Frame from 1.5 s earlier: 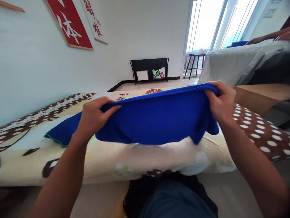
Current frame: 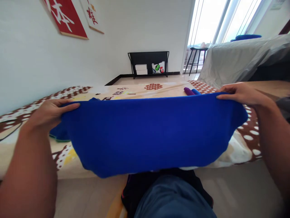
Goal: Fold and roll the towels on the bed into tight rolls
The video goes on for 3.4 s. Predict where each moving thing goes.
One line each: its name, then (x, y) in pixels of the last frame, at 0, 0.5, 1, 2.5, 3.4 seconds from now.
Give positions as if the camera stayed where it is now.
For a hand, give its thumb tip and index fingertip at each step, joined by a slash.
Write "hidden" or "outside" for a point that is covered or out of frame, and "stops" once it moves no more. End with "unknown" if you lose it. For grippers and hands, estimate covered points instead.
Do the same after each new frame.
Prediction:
left hand: (80, 106)/(80, 105) (108, 110)/(105, 110) (109, 111)/(106, 113) (113, 120)/(111, 116) (119, 118)/(115, 115)
right hand: (217, 98)/(216, 97) (190, 106)/(196, 105) (185, 107)/(192, 107) (189, 111)/(189, 108) (189, 111)/(190, 108)

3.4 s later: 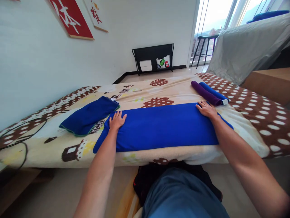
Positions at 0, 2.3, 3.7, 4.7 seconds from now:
left hand: (127, 114)/(123, 111) (91, 153)/(87, 155) (157, 114)/(156, 109) (126, 115)/(124, 112)
right hand: (196, 105)/(197, 102) (236, 128)/(241, 128) (170, 114)/(169, 109) (204, 101)/(204, 99)

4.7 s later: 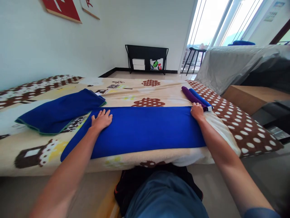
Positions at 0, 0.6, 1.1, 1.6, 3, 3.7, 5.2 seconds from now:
left hand: (113, 114)/(111, 110) (128, 112)/(126, 108) (107, 112)/(103, 109) (152, 114)/(153, 108) (102, 128)/(102, 118) (127, 141)/(128, 123) (151, 122)/(154, 113)
right hand: (192, 106)/(192, 104) (175, 111)/(175, 107) (188, 109)/(191, 107) (154, 111)/(152, 108) (193, 119)/(192, 114) (196, 135)/(192, 127) (156, 124)/(156, 115)

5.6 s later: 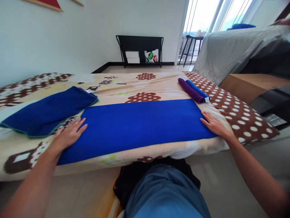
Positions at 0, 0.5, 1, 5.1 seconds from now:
bright blue towel: (140, 125) (139, 126) (144, 125) (150, 102)
left hand: (87, 124)/(87, 118) (145, 109)/(145, 104) (116, 109)/(114, 105) unknown
right hand: (201, 119)/(201, 112) (149, 110)/(149, 104) (190, 107)/(190, 102) (221, 41)/(212, 41)

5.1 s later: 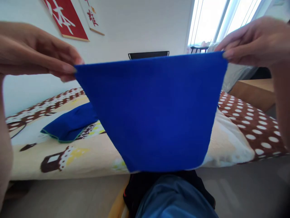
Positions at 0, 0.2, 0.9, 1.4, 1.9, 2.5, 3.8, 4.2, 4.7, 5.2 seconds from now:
bright blue towel: (159, 112) (155, 128) (158, 120) (159, 125) (160, 128) (160, 127) (160, 128) (159, 128) (160, 130) (159, 127)
right hand: (220, 60)/(212, 59) (196, 74)/(197, 76) (192, 128)/(192, 128) (197, 143)/(193, 143) (200, 147)/(196, 146) (164, 136)/(161, 128) (156, 115)/(156, 111) (167, 109)/(170, 107) (166, 108)/(169, 105) (161, 113)/(160, 110)

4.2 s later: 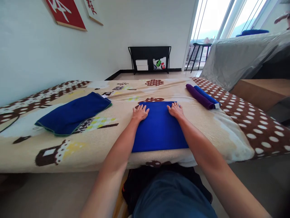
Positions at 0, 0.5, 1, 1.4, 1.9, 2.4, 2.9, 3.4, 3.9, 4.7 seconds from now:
left hand: (149, 109)/(147, 106) (149, 106)/(146, 102) (160, 110)/(161, 106) (161, 131)/(162, 123) (137, 157)/(146, 147) (130, 151)/(136, 147) (130, 152)/(135, 150) (128, 152)/(133, 149) (127, 155)/(129, 151) (138, 148)/(142, 147)
right hand: (168, 106)/(171, 103) (167, 105)/(170, 102) (162, 109)/(161, 106) (163, 129)/(160, 122) (192, 151)/(185, 142) (197, 147)/(192, 142) (197, 146)/(193, 143) (198, 147)/(194, 144) (200, 150)/(197, 147) (184, 145)/(180, 141)

